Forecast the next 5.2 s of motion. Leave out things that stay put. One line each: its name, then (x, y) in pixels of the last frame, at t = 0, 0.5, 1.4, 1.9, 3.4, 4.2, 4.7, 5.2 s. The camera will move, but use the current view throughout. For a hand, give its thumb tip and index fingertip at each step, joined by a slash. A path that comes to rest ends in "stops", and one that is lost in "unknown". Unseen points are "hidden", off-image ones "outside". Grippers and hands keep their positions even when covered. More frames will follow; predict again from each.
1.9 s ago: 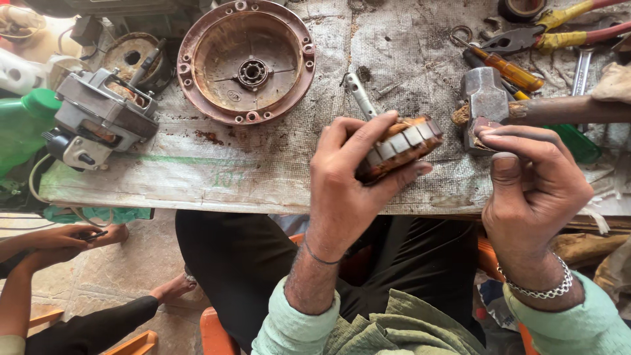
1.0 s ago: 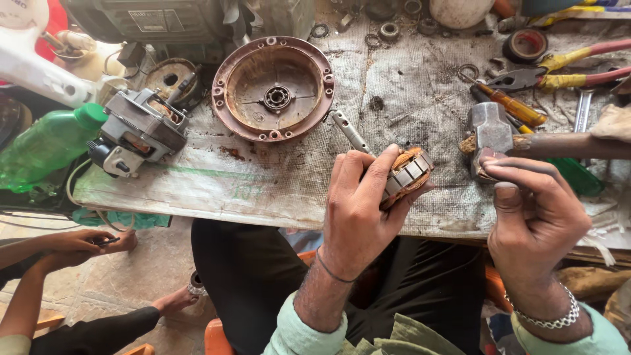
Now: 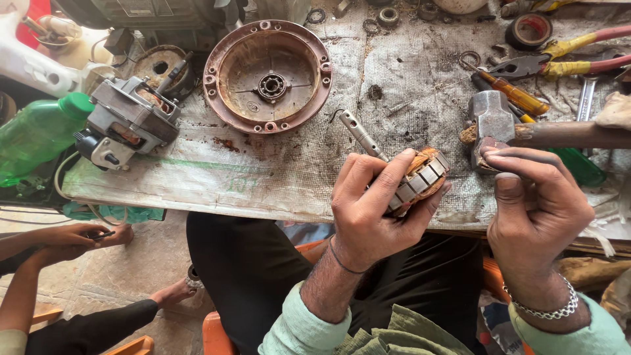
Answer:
copper-wound fan stator with shaft: (414, 182) (411, 183) (411, 183) (411, 183) (425, 186) (427, 190) stops
dark red sandpaper piece: (491, 152) (485, 154) (485, 154) (483, 154) (481, 189) (494, 173) (493, 188) (494, 182)
left hand: (439, 188)/(412, 153) (433, 188)/(407, 153) (435, 190)/(409, 154) (433, 190)/(407, 154) (444, 216)/(434, 160) (444, 216)/(438, 163) (448, 222)/(439, 164) (445, 212)/(438, 159)
right hand: (499, 165)/(497, 158) (493, 166)/(492, 160) (492, 165)/(492, 160) (491, 166)/(489, 161) (448, 216)/(434, 211) (473, 206)/(455, 198) (461, 216)/(449, 209) (464, 214)/(458, 207)

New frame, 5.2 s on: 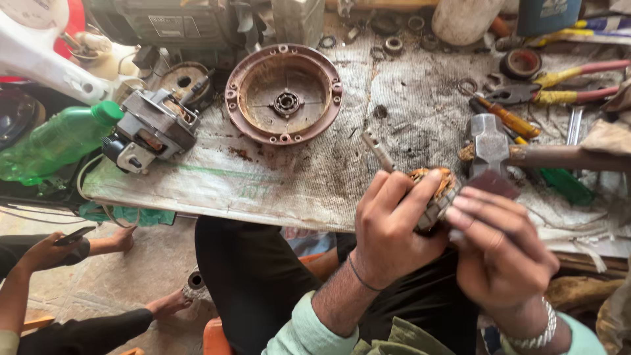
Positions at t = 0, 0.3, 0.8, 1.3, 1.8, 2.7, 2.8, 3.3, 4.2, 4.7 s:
copper-wound fan stator with shaft: (430, 198) (436, 195) (419, 194) (414, 191) (418, 192) (422, 193) stops
dark red sandpaper piece: (487, 188) (495, 177) (476, 182) (458, 205) (465, 194) (479, 177) (477, 178) (477, 175) (479, 171) (490, 166)
left hand: (445, 216)/(439, 168) (454, 220)/(446, 163) (433, 214)/(422, 169) (423, 205)/(420, 165) (435, 208)/(427, 167) (438, 211)/(433, 169) (433, 216)/(433, 170) (443, 215)/(439, 171) (441, 208)/(436, 170) (443, 203)/(432, 166)
right hand: (462, 217)/(456, 210) (469, 199)/(471, 192) (450, 213)/(447, 201) (432, 228)/(422, 220) (447, 220)/(431, 218) (462, 206)/(451, 198) (462, 216)/(448, 206) (467, 210)/(450, 203) (469, 198)/(455, 194) (469, 191)/(467, 183)

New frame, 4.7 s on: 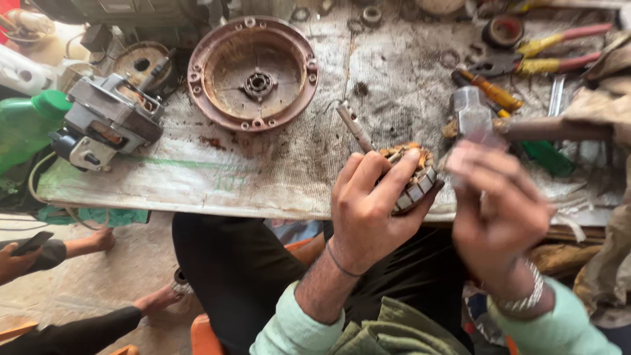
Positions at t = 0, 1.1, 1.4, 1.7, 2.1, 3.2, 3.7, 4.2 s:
dark red sandpaper piece: (477, 144) (453, 148) (465, 150) (453, 168) (456, 156) (458, 164) (455, 169) (464, 153)
left hand: (428, 187)/(416, 148) (422, 185)/(405, 153) (421, 192)/(409, 154) (414, 193)/(407, 151) (418, 194)/(409, 157) (421, 202)/(413, 157) (419, 201)/(411, 157) (423, 194)/(412, 157)
right hand: (456, 172)/(454, 165) (437, 172)/(436, 157) (444, 181)/(434, 172) (423, 193)/(418, 187) (446, 189)/(428, 184) (442, 194)/(428, 185) (426, 199)/(419, 192) (439, 185)/(432, 174)

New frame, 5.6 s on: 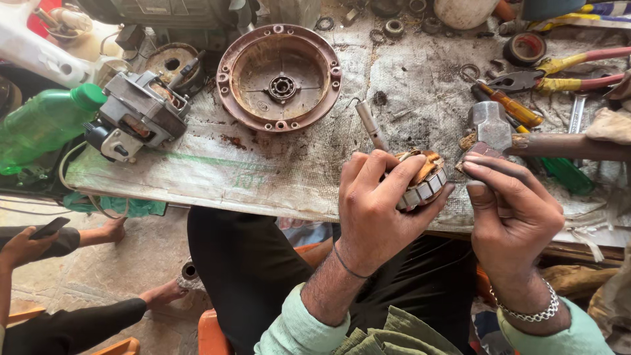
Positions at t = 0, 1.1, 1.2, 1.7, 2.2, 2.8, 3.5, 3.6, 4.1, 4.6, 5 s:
dark red sandpaper piece: (479, 157) (488, 154) (488, 153) (491, 154) (483, 168) (486, 151) (489, 159) (483, 179) (522, 141) (518, 142) (511, 142)
left hand: (446, 189)/(424, 155) (445, 180)/(411, 154) (448, 182)/(414, 155) (451, 184)/(419, 160) (437, 189)/(425, 162) (439, 194)/(425, 163) (438, 194)/(430, 164) (433, 193)/(431, 160) (452, 181)/(425, 160) (448, 176)/(416, 156) (442, 176)/(410, 154)
right hand: (469, 176)/(472, 163) (472, 175)/(476, 165) (472, 175)/(476, 165) (475, 180)/(479, 166) (452, 194)/(458, 178) (450, 183)/(452, 167) (466, 198)/(458, 183) (450, 207)/(446, 196) (506, 159)/(509, 145) (502, 160)/(505, 148) (493, 160)/(497, 147)

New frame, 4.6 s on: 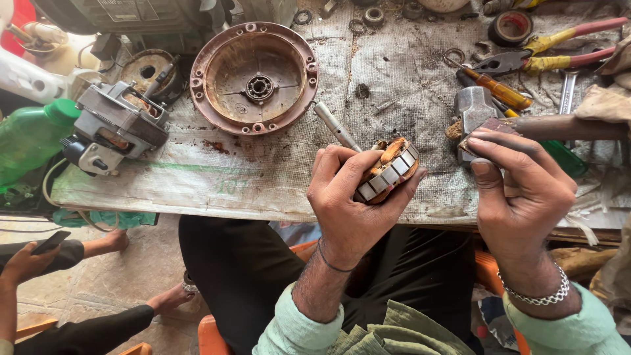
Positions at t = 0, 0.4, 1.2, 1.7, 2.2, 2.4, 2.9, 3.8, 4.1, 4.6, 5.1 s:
copper-wound fan stator with shaft: (386, 172) (382, 171) (375, 169) (375, 170) (376, 169) (375, 169) (374, 170) (379, 175) (374, 177) (379, 179) (386, 178)
dark red sandpaper piece: (490, 133) (483, 134) (477, 135) (475, 136) (477, 136) (476, 136) (474, 136) (445, 146) (427, 158) (437, 159) (448, 146)
left hand: (420, 173)/(385, 155) (414, 174)/(378, 154) (410, 173)/(372, 152) (409, 173)/(371, 152) (410, 174)/(372, 146) (408, 174)/(371, 145) (407, 174)/(371, 145) (400, 180)/(384, 141) (386, 183)/(372, 144) (394, 198)/(377, 155) (407, 192)/(385, 156)
right hand: (475, 153)/(477, 141) (466, 154)/(469, 140) (465, 153)/(467, 143) (463, 154)/(464, 143) (463, 153)/(466, 144) (461, 156)/(465, 144) (460, 154)/(463, 146) (410, 181)/(414, 165) (389, 191)/(384, 177) (415, 198)/(400, 185) (416, 189)/(412, 172)

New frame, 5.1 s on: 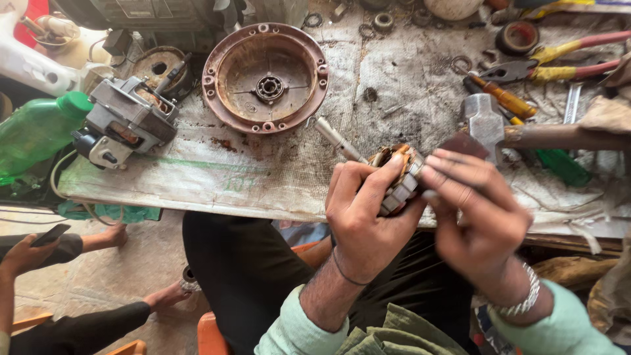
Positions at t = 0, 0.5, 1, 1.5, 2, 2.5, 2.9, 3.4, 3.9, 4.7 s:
dark red sandpaper piece: (459, 150) (455, 179) (468, 156) (478, 155) (464, 165) (463, 149) (474, 155) (458, 156) (465, 171) (480, 141)
left hand: (417, 194)/(398, 157) (410, 192)/(400, 155) (417, 190)/(406, 156) (422, 186)/(404, 155) (410, 191)/(405, 154) (419, 193)/(410, 147) (425, 193)/(412, 152) (411, 193)/(402, 154) stops
right hand: (426, 191)/(424, 174) (424, 213)/(412, 198) (452, 199)/(433, 186) (448, 184)/(448, 175) (429, 200)/(419, 189) (434, 182)/(431, 170) (445, 195)/(436, 182) (427, 205)/(417, 193) (435, 206)/(426, 194) (442, 173)/(439, 160)

